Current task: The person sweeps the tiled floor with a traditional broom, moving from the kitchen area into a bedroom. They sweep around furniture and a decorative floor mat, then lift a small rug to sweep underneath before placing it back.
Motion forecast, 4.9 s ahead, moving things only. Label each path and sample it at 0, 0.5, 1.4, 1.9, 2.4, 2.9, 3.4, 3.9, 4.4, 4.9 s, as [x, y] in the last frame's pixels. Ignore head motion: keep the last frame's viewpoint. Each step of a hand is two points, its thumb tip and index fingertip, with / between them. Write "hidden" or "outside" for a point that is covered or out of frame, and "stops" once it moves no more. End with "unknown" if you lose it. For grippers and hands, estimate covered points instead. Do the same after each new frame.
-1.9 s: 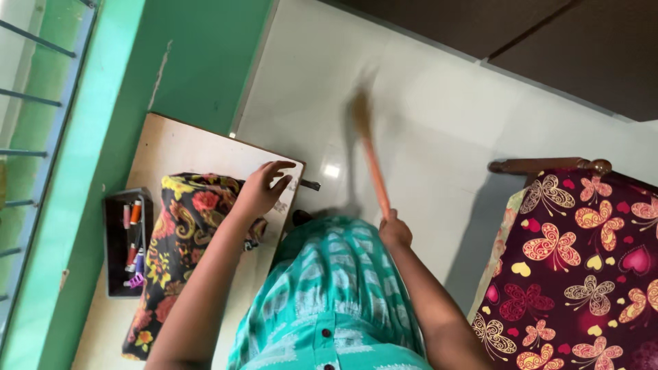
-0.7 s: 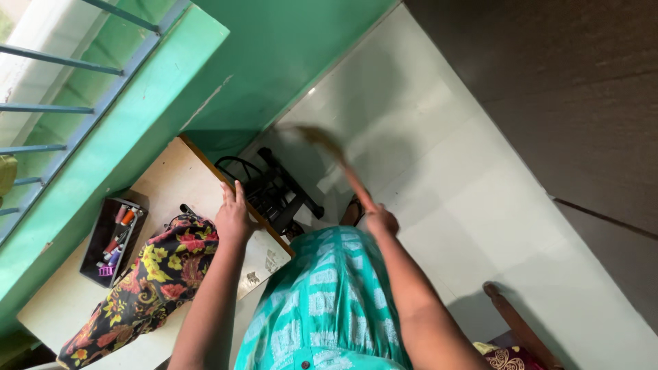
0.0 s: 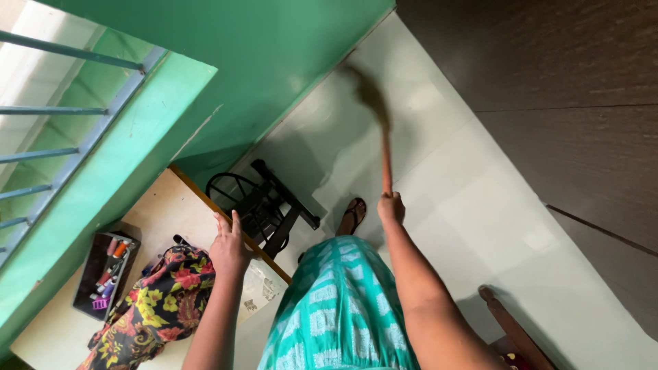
grass broom with orange handle: [385, 125] [412, 100] [420, 169] [384, 205] [458, 311] [370, 231] [533, 296] [544, 254] [547, 305] [531, 304]
left hand: [258, 258]/[233, 210] [260, 262]/[235, 214] [331, 265]/[339, 238] [318, 269]/[328, 250] [284, 293]/[296, 280] [395, 341]/[420, 333] [597, 341]/[624, 330] outside outside outside
right hand: [383, 190]/[387, 196] [414, 160]/[412, 174] [414, 227]/[414, 228] [372, 280]/[381, 274] [419, 317]/[418, 322] [377, 275]/[379, 273] [462, 322]/[463, 325] [499, 294]/[494, 291] [483, 344]/[485, 344] [472, 318]/[473, 322]

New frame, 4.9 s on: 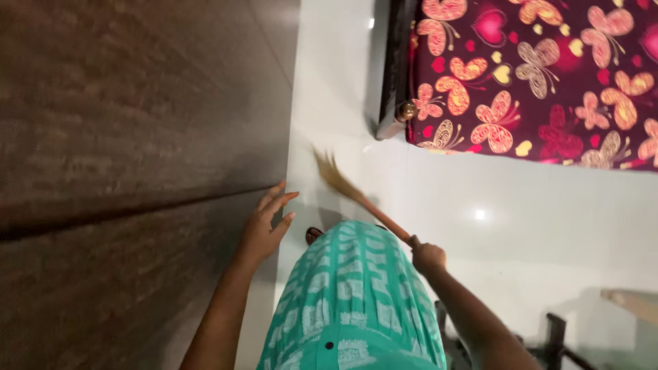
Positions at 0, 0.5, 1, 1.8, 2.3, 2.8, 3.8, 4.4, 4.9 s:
grass broom with orange handle: [362, 199] [447, 225] [422, 213] [460, 216] [534, 298] [498, 170] [577, 196] [514, 149] [572, 224]
left hand: [294, 212]/[297, 193] [331, 183]/[341, 165] [405, 183]/[416, 166] [563, 204]/[584, 193] [605, 180]/[624, 177] [657, 120]/outside outside outside outside
right hand: [410, 248]/[412, 232] [446, 315]/[456, 311] [400, 251]/[401, 256] [434, 259]/[432, 260] [483, 312]/[480, 323] [489, 214]/[488, 214] [546, 255]/[544, 255] [485, 202]/[484, 202] [576, 222]/[572, 226]

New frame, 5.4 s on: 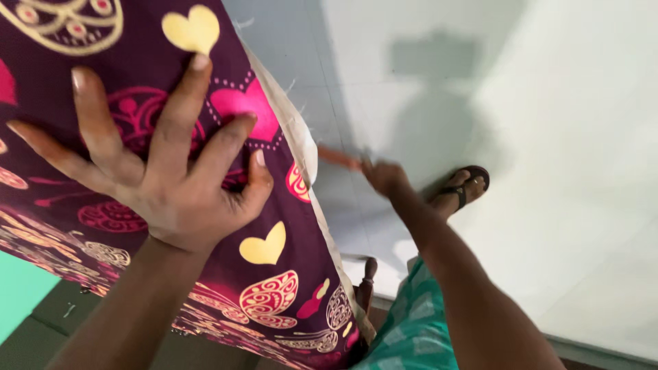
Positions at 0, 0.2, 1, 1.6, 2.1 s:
grass broom with orange handle: [331, 155] [348, 225] [388, 254] [394, 316] outside
right hand: [371, 170]/[369, 158] [379, 231]/[382, 226] [469, 294]/[473, 274] [433, 349]/[439, 335] outside

